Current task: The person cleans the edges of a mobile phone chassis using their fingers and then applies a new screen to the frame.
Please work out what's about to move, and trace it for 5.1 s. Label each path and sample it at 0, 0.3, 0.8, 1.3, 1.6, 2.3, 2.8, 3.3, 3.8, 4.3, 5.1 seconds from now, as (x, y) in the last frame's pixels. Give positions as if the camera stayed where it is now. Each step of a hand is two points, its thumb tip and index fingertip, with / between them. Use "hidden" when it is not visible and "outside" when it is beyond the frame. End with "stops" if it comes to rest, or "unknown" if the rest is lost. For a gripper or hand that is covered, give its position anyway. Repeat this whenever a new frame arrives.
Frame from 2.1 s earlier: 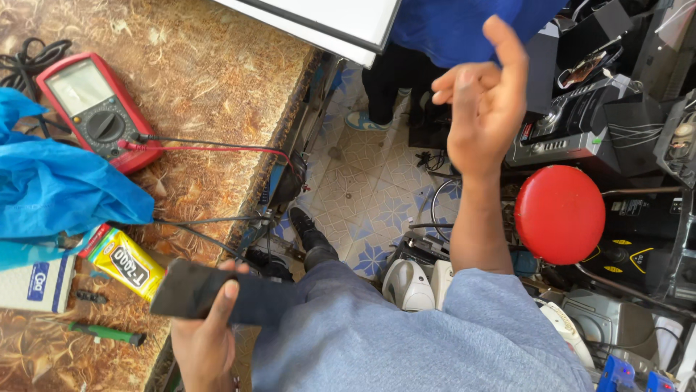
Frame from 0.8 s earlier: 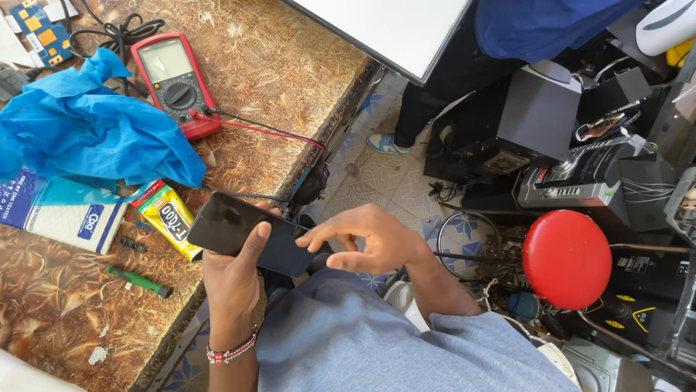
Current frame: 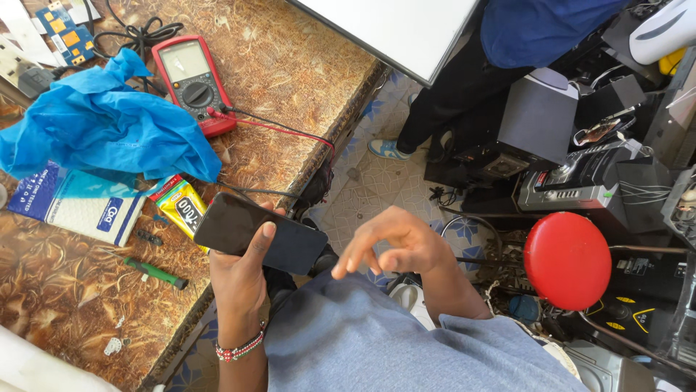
smartphone with exposed battery: (261, 235) (257, 244) (257, 249) (249, 258) (237, 268) (253, 292) (246, 297) (215, 337) (214, 347) (187, 364) (229, 360)
left hand: (272, 223)/(263, 203) (273, 235)/(263, 213) (265, 261)/(271, 222) (254, 258)/(257, 238) (252, 271)/(258, 255) (182, 332)/(261, 350) (243, 311)/(246, 283) (217, 337)/(233, 323) (220, 344)/(224, 332) (187, 352)/(198, 341) outside/(192, 341)
right hand: (381, 266)/(347, 271) (315, 229)/(308, 226) (297, 261)/(300, 277) (505, 66)/(470, 77) (378, 154)/(363, 149) (269, 337)/(279, 362) (275, 331)/(299, 338) outside outside (176, 297)/(173, 279) (310, 355)/(301, 345)

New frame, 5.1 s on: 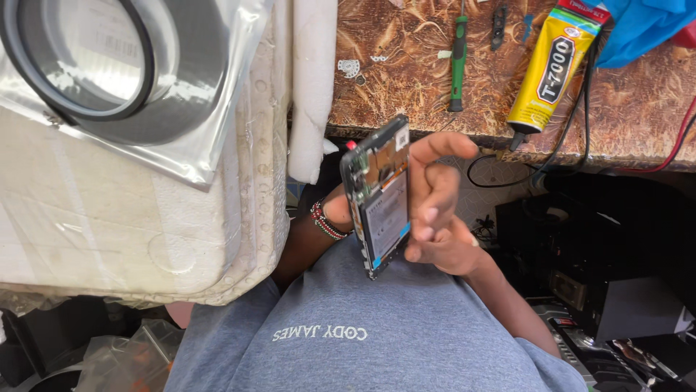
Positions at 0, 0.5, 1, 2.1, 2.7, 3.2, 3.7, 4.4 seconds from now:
smartphone with exposed battery: (377, 194) (467, 205) (482, 217) (469, 211) (421, 184) (423, 183) (429, 175) (450, 193)
left hand: (317, 231)/(423, 170) (391, 182)/(519, 142) (438, 256)/(502, 196) (472, 276)/(464, 158) (453, 240)/(466, 210) (430, 191)/(429, 134) (404, 163)/(414, 117) (453, 197)/(453, 144)
right hand: (402, 254)/(403, 241) (440, 266)/(417, 267) (446, 287)/(439, 268) (464, 261)/(440, 267) (427, 246)/(414, 235) (447, 252)/(436, 244) (470, 260)/(454, 252) (471, 262)/(454, 256)

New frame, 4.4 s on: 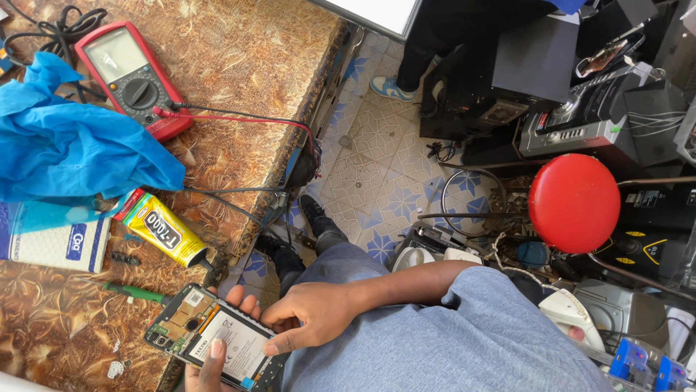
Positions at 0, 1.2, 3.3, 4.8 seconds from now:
smartphone with exposed battery: (215, 340) (207, 359) (194, 356) (206, 336)
black phone back cover: hidden hidden outside (241, 159)
left hand: (218, 340)/(210, 295) (200, 364)/(198, 315) (189, 357)/(200, 311) (207, 337)/(213, 298)
right hand: (269, 351)/(289, 337) (272, 282)/(273, 287) outside (275, 194)/(281, 139)

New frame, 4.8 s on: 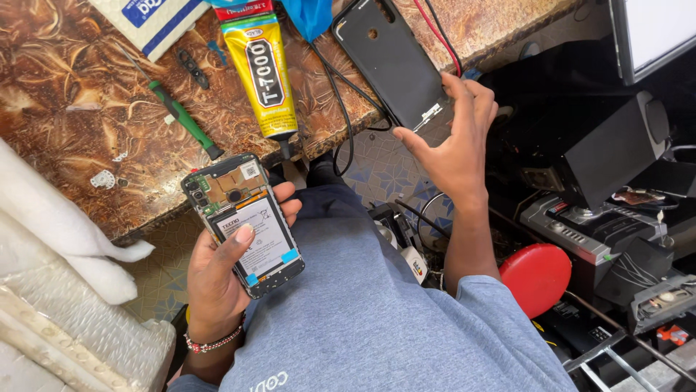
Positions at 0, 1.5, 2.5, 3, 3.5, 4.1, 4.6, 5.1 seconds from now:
smartphone with exposed battery: (242, 225) (237, 238) (239, 260) (238, 261) (235, 262) (223, 256) stops
left hand: (249, 232)/(263, 187) (234, 252)/(269, 203) (227, 281)/(278, 236) (225, 281)/(274, 234) (226, 276)/(261, 277) (219, 268)/(244, 208) (215, 261)/(231, 202) (216, 260)/(231, 201)
right hand: (394, 129)/(441, 76) (403, 132)/(452, 73) (276, 259)/(288, 248) (272, 266)/(279, 252) (298, 320)/(297, 290) outside (644, 361)/(580, 298) (587, 184)/(524, 169)

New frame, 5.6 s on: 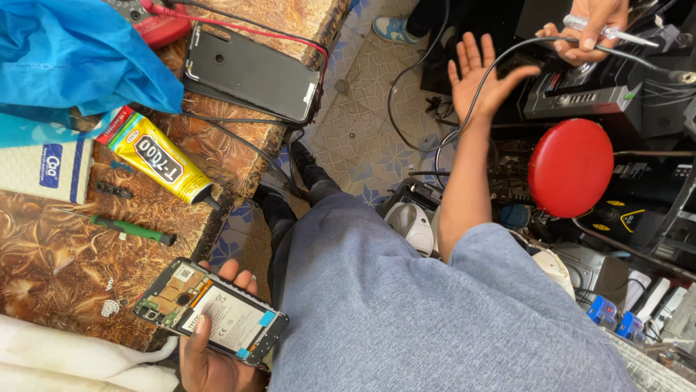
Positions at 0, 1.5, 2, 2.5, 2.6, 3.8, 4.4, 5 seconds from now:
smartphone with exposed battery: (212, 311) (231, 299) (233, 294) (232, 295) (232, 295) (239, 299) stops
black cable: (495, 65) (363, 167) (345, 174) (330, 163) (333, 160) (330, 179) (358, 147) (331, 189)
left hand: (202, 323)/(203, 270) (223, 306)/(240, 264) (227, 300)/(242, 257) (224, 300)/(239, 258) (225, 300)/(242, 257) (230, 299)/(246, 258) (229, 301)/(244, 258) (224, 304)/(238, 259)
right hand: (533, 73)/(484, 35) (351, 159)/(364, 187) (309, 201)/(336, 153) (310, 157)/(308, 126) (319, 154)/(307, 130) (294, 175)/(293, 166) (336, 161)/(334, 168) (333, 197)/(358, 205)

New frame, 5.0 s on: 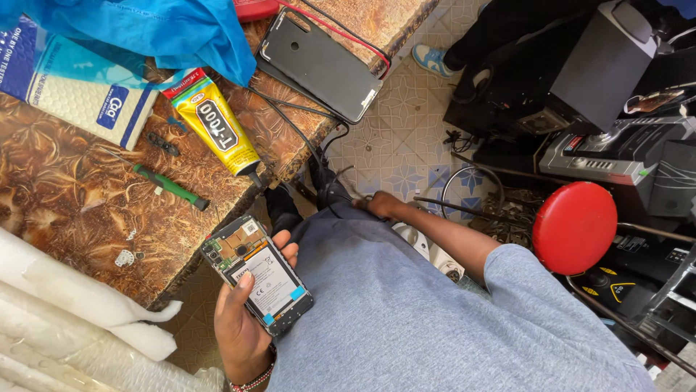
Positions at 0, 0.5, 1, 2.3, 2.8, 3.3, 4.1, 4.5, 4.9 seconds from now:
smartphone with exposed battery: (258, 275) (261, 273) (254, 277) (232, 296) (215, 334) (362, 335) (418, 309) (379, 330) (343, 330)
black cable: (348, 193) (351, 203) (384, 160) (349, 175) (331, 186) (359, 172) (289, 248) (234, 296) (200, 256)
left hand: (248, 276)/(264, 237) (254, 272)/(268, 233) (247, 279)/(262, 239) (220, 308)/(257, 256) (220, 362)/(200, 281) (365, 353)/(326, 312) (411, 320)/(391, 299) (375, 342)/(358, 315) (341, 340)/(330, 317)
right hand: (350, 201)/(371, 215) (350, 210)/(365, 209) (386, 179)/(397, 176) (340, 183)/(364, 183) (321, 172)/(303, 169) (367, 176)/(377, 160) (311, 251)/(303, 230) (240, 278)/(234, 275) (187, 289)/(183, 293)

